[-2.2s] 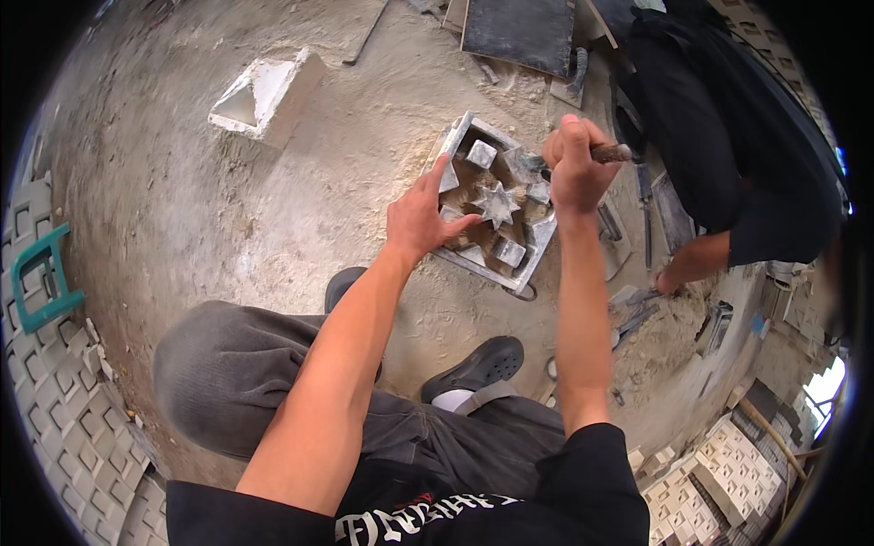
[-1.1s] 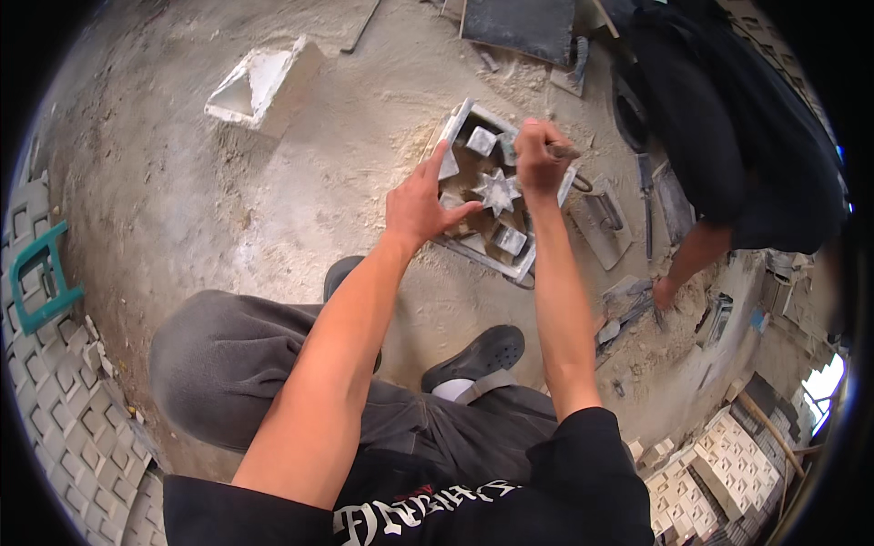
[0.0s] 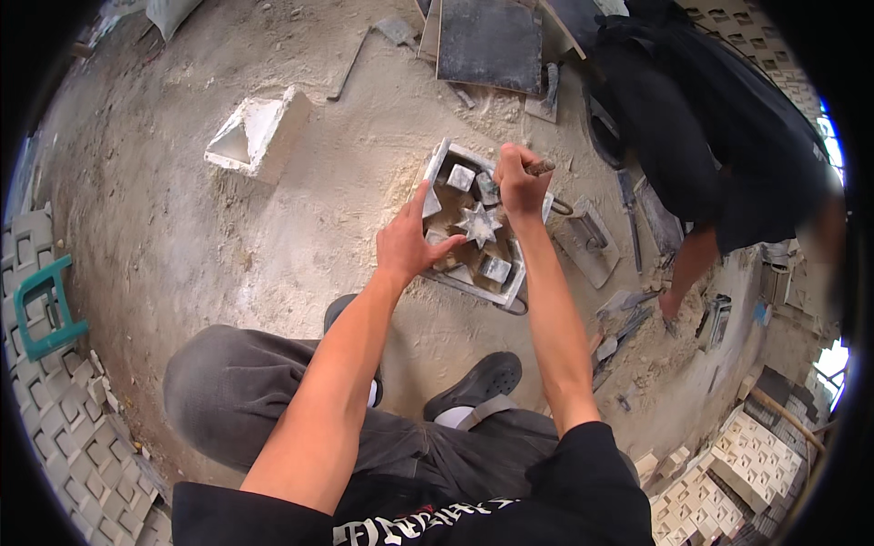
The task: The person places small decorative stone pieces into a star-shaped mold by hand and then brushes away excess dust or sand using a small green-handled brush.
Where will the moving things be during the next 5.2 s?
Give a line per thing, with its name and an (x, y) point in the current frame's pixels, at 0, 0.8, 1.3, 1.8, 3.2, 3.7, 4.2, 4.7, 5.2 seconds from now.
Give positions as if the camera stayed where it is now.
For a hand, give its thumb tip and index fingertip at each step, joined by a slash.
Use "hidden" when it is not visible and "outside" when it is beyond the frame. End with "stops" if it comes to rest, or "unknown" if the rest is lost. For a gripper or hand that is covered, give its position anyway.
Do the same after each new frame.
right hand: (505, 144)/(508, 173) (513, 144)/(521, 176) (513, 142)/(513, 171) (507, 133)/(510, 164) (490, 153)/(493, 178) (499, 144)/(486, 165) (534, 149)/(536, 192) (519, 152)/(522, 188) (525, 131)/(526, 174)

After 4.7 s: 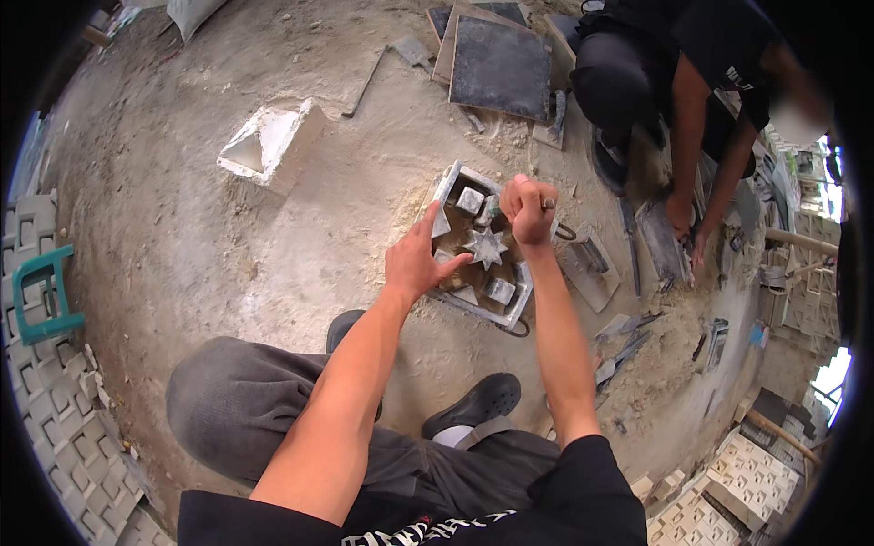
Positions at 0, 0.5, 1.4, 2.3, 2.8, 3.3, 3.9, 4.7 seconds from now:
green-handled tamping tool: (516, 206) (516, 198) (511, 214) (507, 192) (520, 201) (501, 211) (489, 215) (482, 216)
right hand: (521, 176)/(522, 212) (529, 157)/(528, 198) (509, 182)/(506, 211) (500, 159)/(512, 191) (520, 173)/(528, 204) (493, 182)/(502, 208) (497, 186)/(496, 215) (475, 197)/(486, 218)

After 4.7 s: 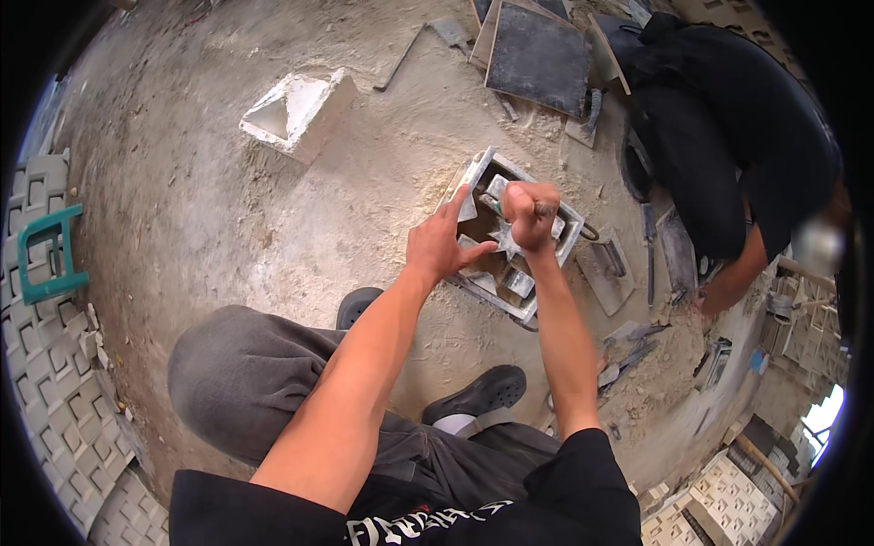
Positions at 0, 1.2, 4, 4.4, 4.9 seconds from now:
green-handled tamping tool: (516, 207) (527, 210) (534, 215) (518, 207) (493, 205)
right hand: (512, 187)/(519, 209) (526, 188)/(527, 215) (522, 180)/(522, 215) (496, 180)/(506, 211) (474, 187)/(486, 209)

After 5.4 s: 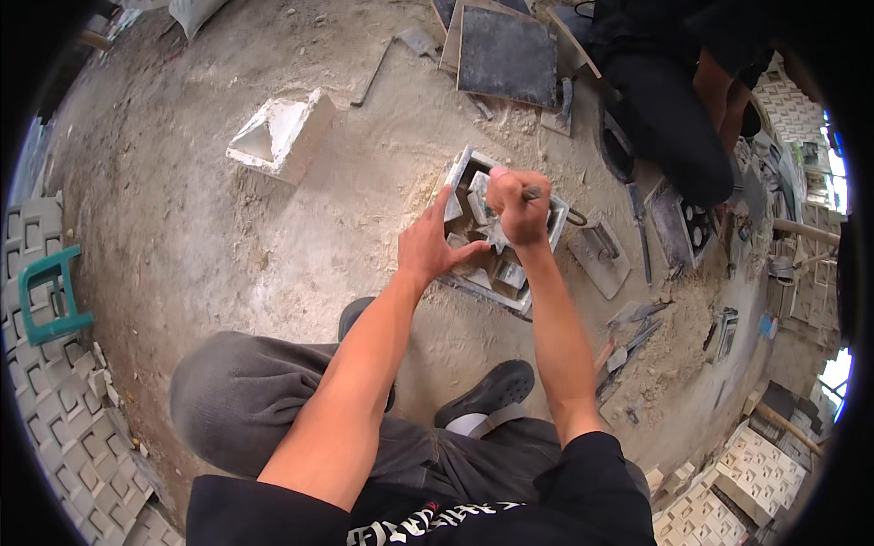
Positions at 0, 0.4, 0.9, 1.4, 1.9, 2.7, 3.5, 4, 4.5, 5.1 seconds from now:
green-handled tamping tool: (508, 201) (509, 210) (503, 220) (518, 200) (515, 162) (515, 160) (513, 153) (521, 152) (504, 159) (535, 187)
left hand: (486, 251)/(446, 188) (486, 245)/(443, 187) (438, 204)/(437, 220) (436, 206)/(434, 222) (440, 208)/(435, 226) (447, 208)/(438, 225) (444, 210)/(434, 226) (445, 209)/(433, 224) (451, 211)/(437, 227) (453, 211)/(435, 226)
right hand: (491, 175)/(497, 205) (501, 180)/(500, 212) (494, 192)/(496, 228) (511, 168)/(510, 205) (521, 121)/(513, 162) (500, 127)/(506, 163) (487, 127)/(493, 165) (495, 122)/(503, 159) (475, 134)/(484, 162) (544, 144)/(544, 192)

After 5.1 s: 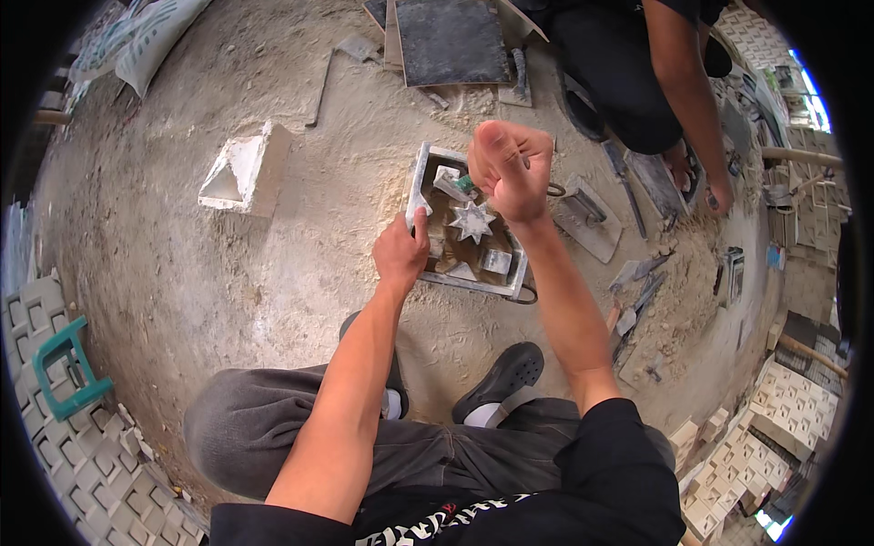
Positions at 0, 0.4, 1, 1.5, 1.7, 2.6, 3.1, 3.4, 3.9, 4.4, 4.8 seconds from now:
green-handled tamping tool: (483, 176) (466, 173) (450, 162) (470, 175) (461, 170) (480, 207) (463, 202) (457, 213) (464, 215) (467, 215) (457, 213)
left hand: (424, 211)/(410, 228) (423, 211)/(409, 229) (421, 209)/(408, 226) (426, 210)/(413, 226) (415, 210)/(409, 227) (408, 217)/(411, 234) stops
right hand: (481, 131)/(496, 178) (432, 164)/(463, 179) (417, 147)/(441, 173) (447, 142)/(457, 179) (435, 143)/(449, 179) (492, 163)/(479, 194) (478, 161)/(494, 205) (466, 190)/(470, 217) (494, 188)/(491, 225) (479, 168)/(485, 208) (476, 174)/(468, 210)

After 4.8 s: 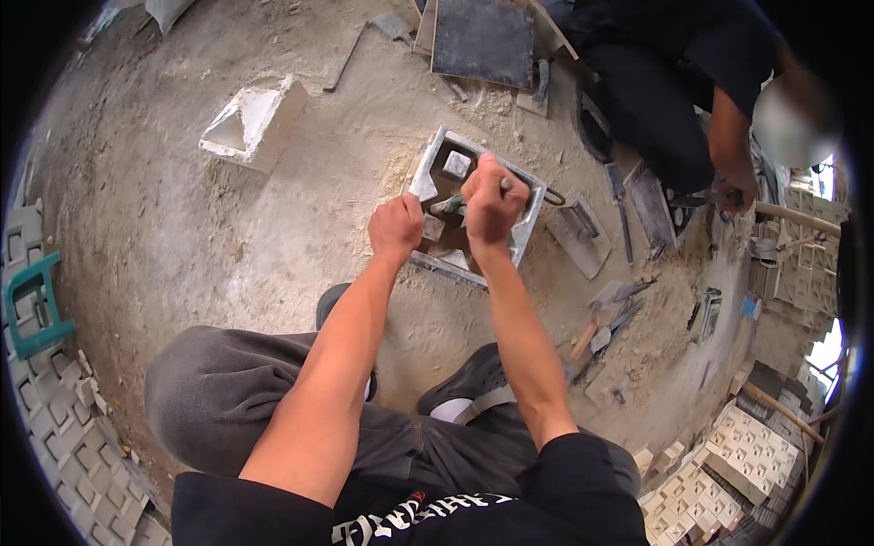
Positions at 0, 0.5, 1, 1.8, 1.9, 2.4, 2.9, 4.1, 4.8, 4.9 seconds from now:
green-handled tamping tool: (470, 197) (475, 203) (562, 161) (530, 164) (517, 161) (525, 161) (509, 160) (523, 167) (523, 172) (512, 171)
left hand: (410, 194)/(409, 212) (414, 194)/(414, 213) (459, 218)/(423, 167) (468, 228)/(430, 164) stops
right hand: (496, 162)/(480, 197) (483, 160)/(476, 197) (633, 126)/(608, 176) (523, 126)/(520, 161) (510, 125)/(508, 158) (532, 119)/(527, 155) (503, 129)/(502, 163) (526, 132)/(524, 167) (524, 139)/(524, 174) (514, 136)/(517, 170)

